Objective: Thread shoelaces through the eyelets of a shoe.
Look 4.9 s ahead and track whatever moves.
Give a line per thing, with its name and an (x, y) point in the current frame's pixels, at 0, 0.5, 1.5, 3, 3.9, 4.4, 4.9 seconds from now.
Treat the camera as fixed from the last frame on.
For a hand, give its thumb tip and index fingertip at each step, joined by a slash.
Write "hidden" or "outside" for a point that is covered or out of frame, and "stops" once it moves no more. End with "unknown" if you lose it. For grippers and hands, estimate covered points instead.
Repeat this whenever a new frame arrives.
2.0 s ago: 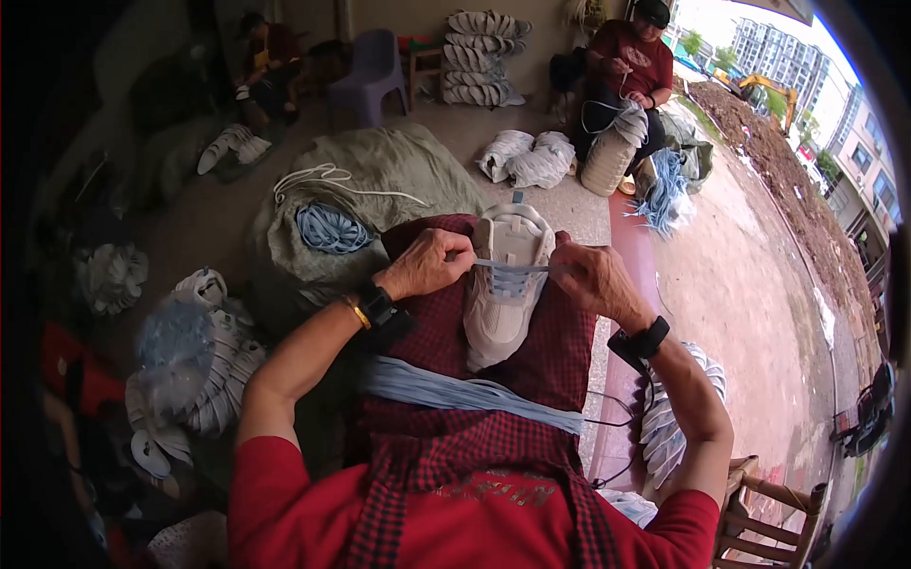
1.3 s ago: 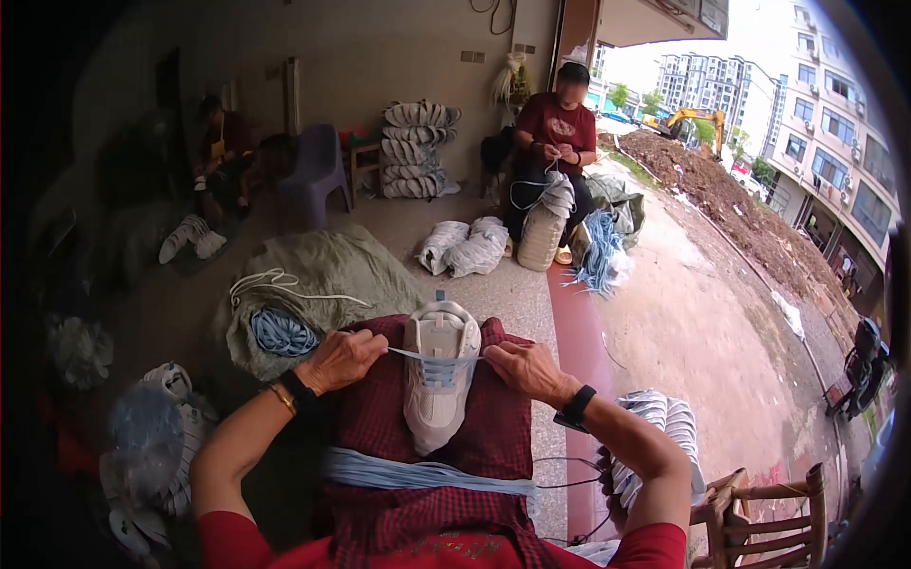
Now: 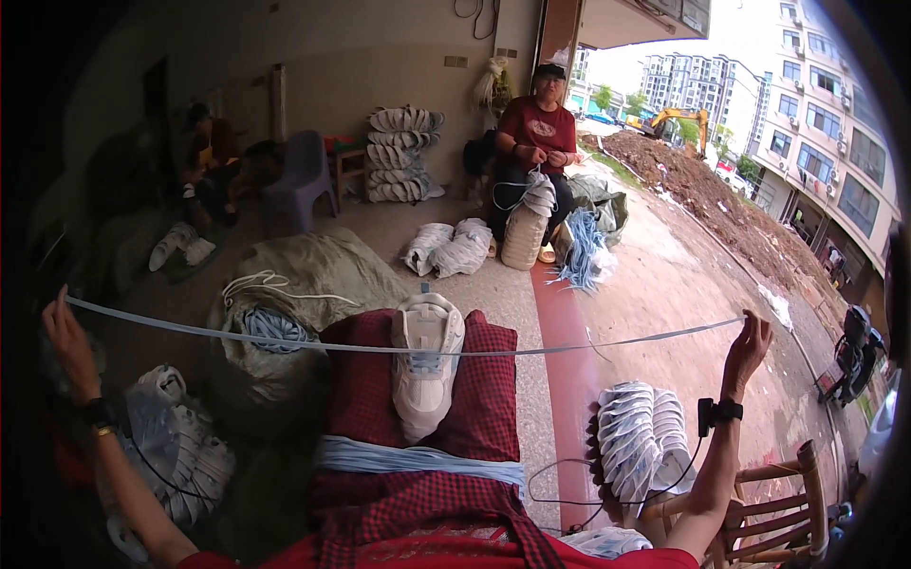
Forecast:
left hand: (64, 308)/(62, 287) (279, 276)/(280, 261) (401, 343)/(401, 338) (400, 339)/(408, 336) (408, 349)/(405, 340) (405, 324)/(412, 326) (404, 344)/(410, 341)
right hand: (746, 319)/(744, 312) (550, 327)/(554, 325) (463, 349)/(470, 347) (454, 356)/(441, 342) (424, 322)/(435, 323) (431, 320)/(421, 319) (445, 339)/(445, 337)

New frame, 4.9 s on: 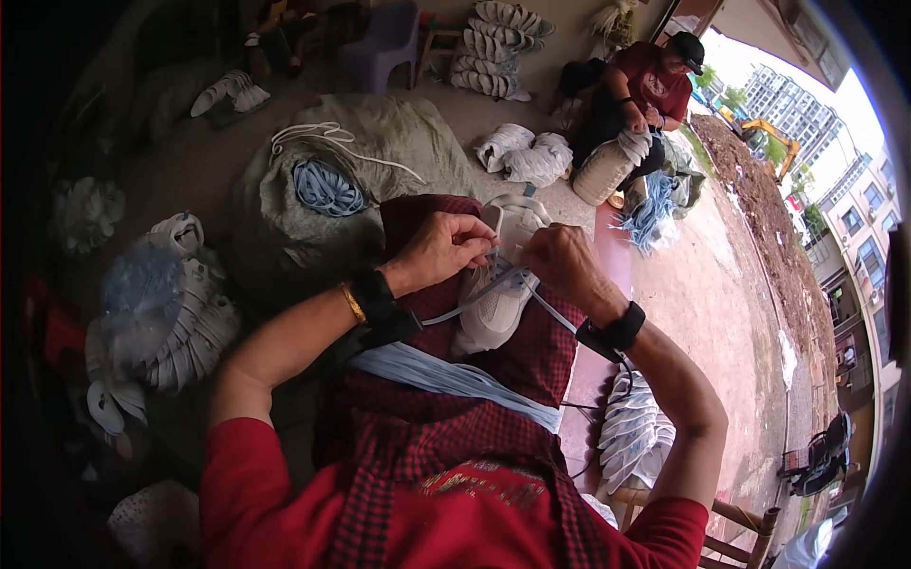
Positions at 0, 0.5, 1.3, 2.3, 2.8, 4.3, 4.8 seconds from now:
left hand: (489, 245)/(495, 244) (489, 247)/(495, 247) (482, 255)/(490, 253) (492, 247)/(492, 245) (497, 248)/(499, 242) (470, 262)/(483, 235) (469, 241)/(465, 234)
right hand: (532, 254)/(532, 251) (521, 249)/(529, 246) (450, 174)/(447, 184) (523, 258)/(539, 224) (527, 258)/(537, 225) (622, 276)/(624, 265) (591, 241)/(595, 268)

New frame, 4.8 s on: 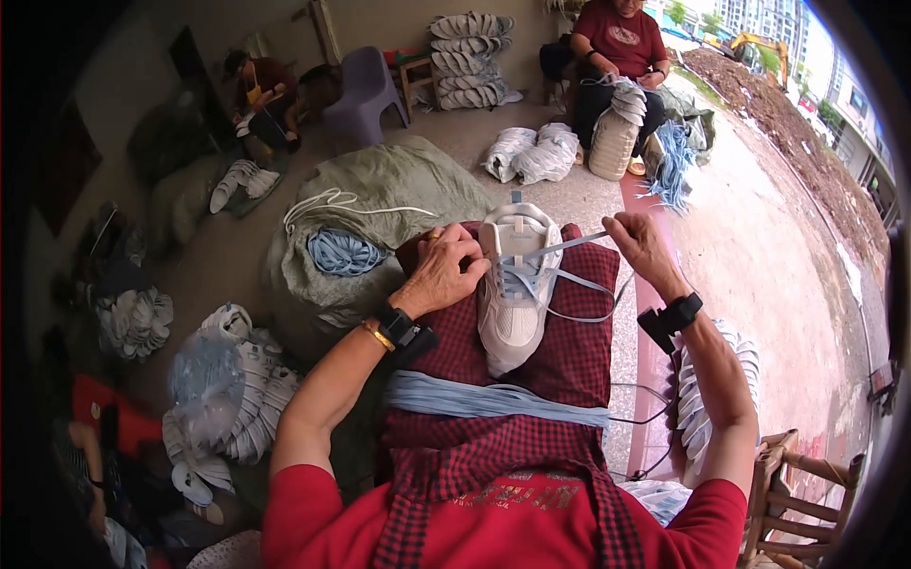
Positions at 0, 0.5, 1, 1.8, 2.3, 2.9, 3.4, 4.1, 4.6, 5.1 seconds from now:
left hand: (477, 263)/(472, 258) (351, 249)/(345, 245) (480, 259)/(472, 256) (485, 264)/(476, 256) (467, 265)/(462, 254) (208, 233)/(211, 221) unknown
right hand: (595, 225)/(610, 250) (589, 242)/(592, 245) (572, 269)/(551, 243) (557, 253)/(557, 241) (565, 262)/(565, 247) (777, 244)/(779, 242) (821, 286)/(822, 273) (560, 264)/(560, 262) (553, 268)/(559, 260) (557, 268)/(547, 244)

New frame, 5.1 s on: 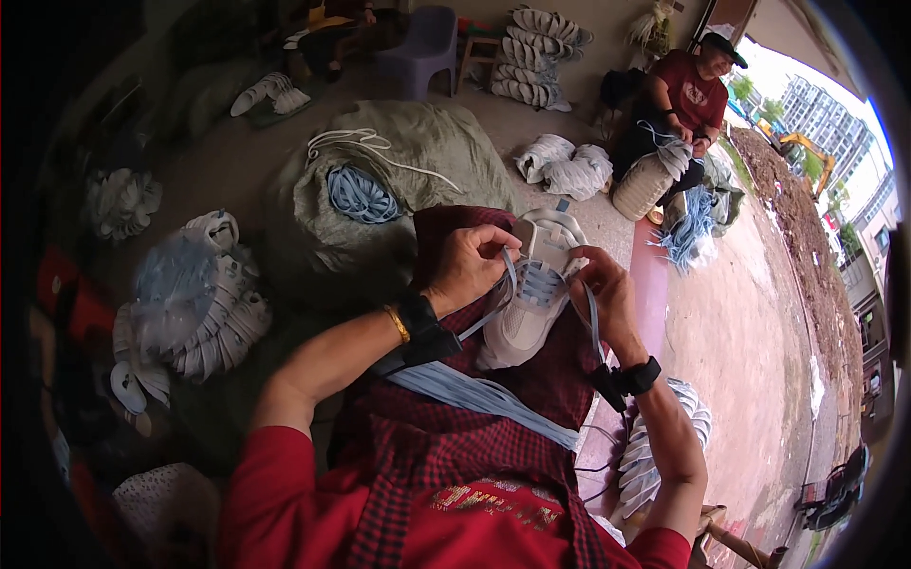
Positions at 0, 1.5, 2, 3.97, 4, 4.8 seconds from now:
left hand: (516, 251)/(517, 245) (521, 261)/(518, 256) (601, 194)/(594, 214) (522, 272)/(531, 225) stops
right hand: (576, 285)/(575, 259) (557, 269)/(566, 267) (627, 140)/(606, 161) (579, 285)/(577, 276) (576, 285)/(575, 275) (584, 283)/(575, 265)

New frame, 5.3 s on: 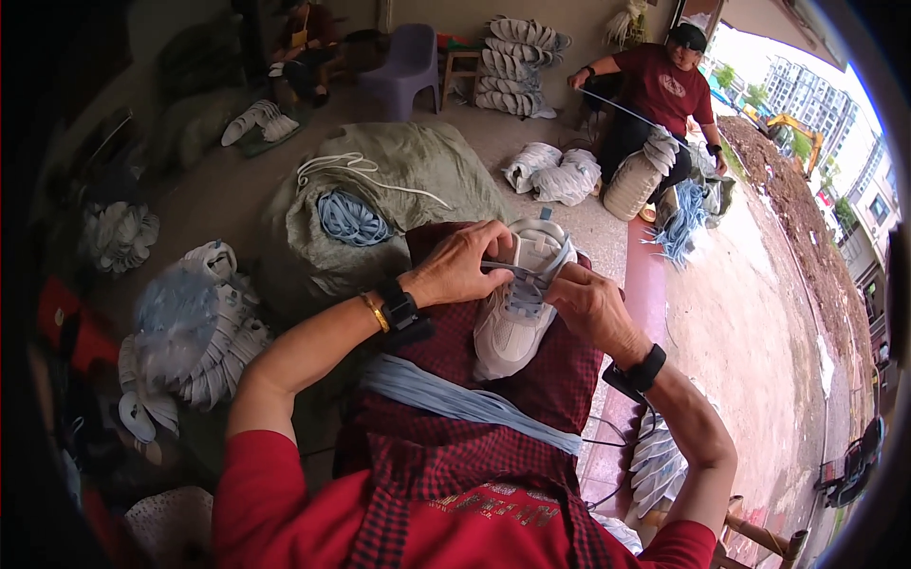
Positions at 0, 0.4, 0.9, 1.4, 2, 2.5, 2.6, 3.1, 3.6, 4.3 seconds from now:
left hand: (508, 275)/(505, 246) (480, 220)/(468, 237) (517, 280)/(523, 238) (500, 273)/(504, 247) (490, 246)/(490, 243) (462, 245)/(467, 240) (438, 236)/(445, 230) (245, 183)/(251, 175) (197, 192)/(202, 172) (484, 229)/(490, 224)
right hand: (557, 300)/(557, 297) (562, 295)/(555, 273) (551, 273)/(558, 269) (644, 289)/(653, 286) (583, 289)/(584, 275) (582, 278)/(582, 273) (594, 282)/(596, 279) (735, 319)/(736, 314) (787, 345)/(785, 338) (609, 271)/(608, 276)

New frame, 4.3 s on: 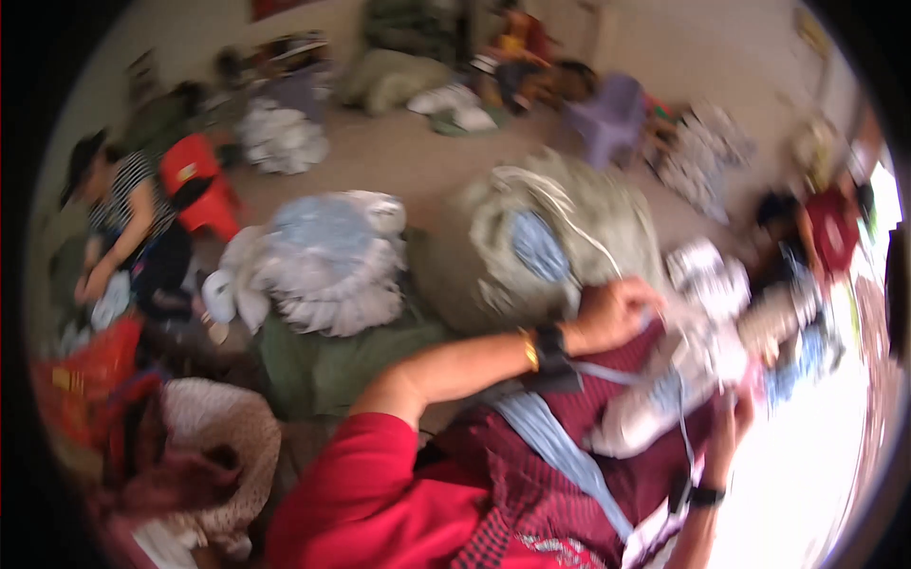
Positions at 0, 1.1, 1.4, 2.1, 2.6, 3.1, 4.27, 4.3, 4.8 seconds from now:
light blue shoelace: (666, 387) (660, 378) (656, 380) (656, 385) (654, 386) (644, 380) (664, 384) stops
left hand: (649, 310)/(655, 307) (646, 341)/(647, 337) (650, 340)/(649, 337) (653, 349)/(665, 344) (654, 347)/(649, 344) (650, 344)/(650, 340) (728, 341)/(718, 341) (726, 340)/(716, 340) (739, 336)/(720, 340)
right hand: (725, 389)/(722, 393) (693, 387)/(698, 368) (693, 388)/(700, 359) (695, 390)/(696, 376) (688, 388)/(677, 381) (667, 360)/(681, 360) (790, 310)/(782, 297) (771, 331)/(763, 321) (737, 354)/(729, 348)

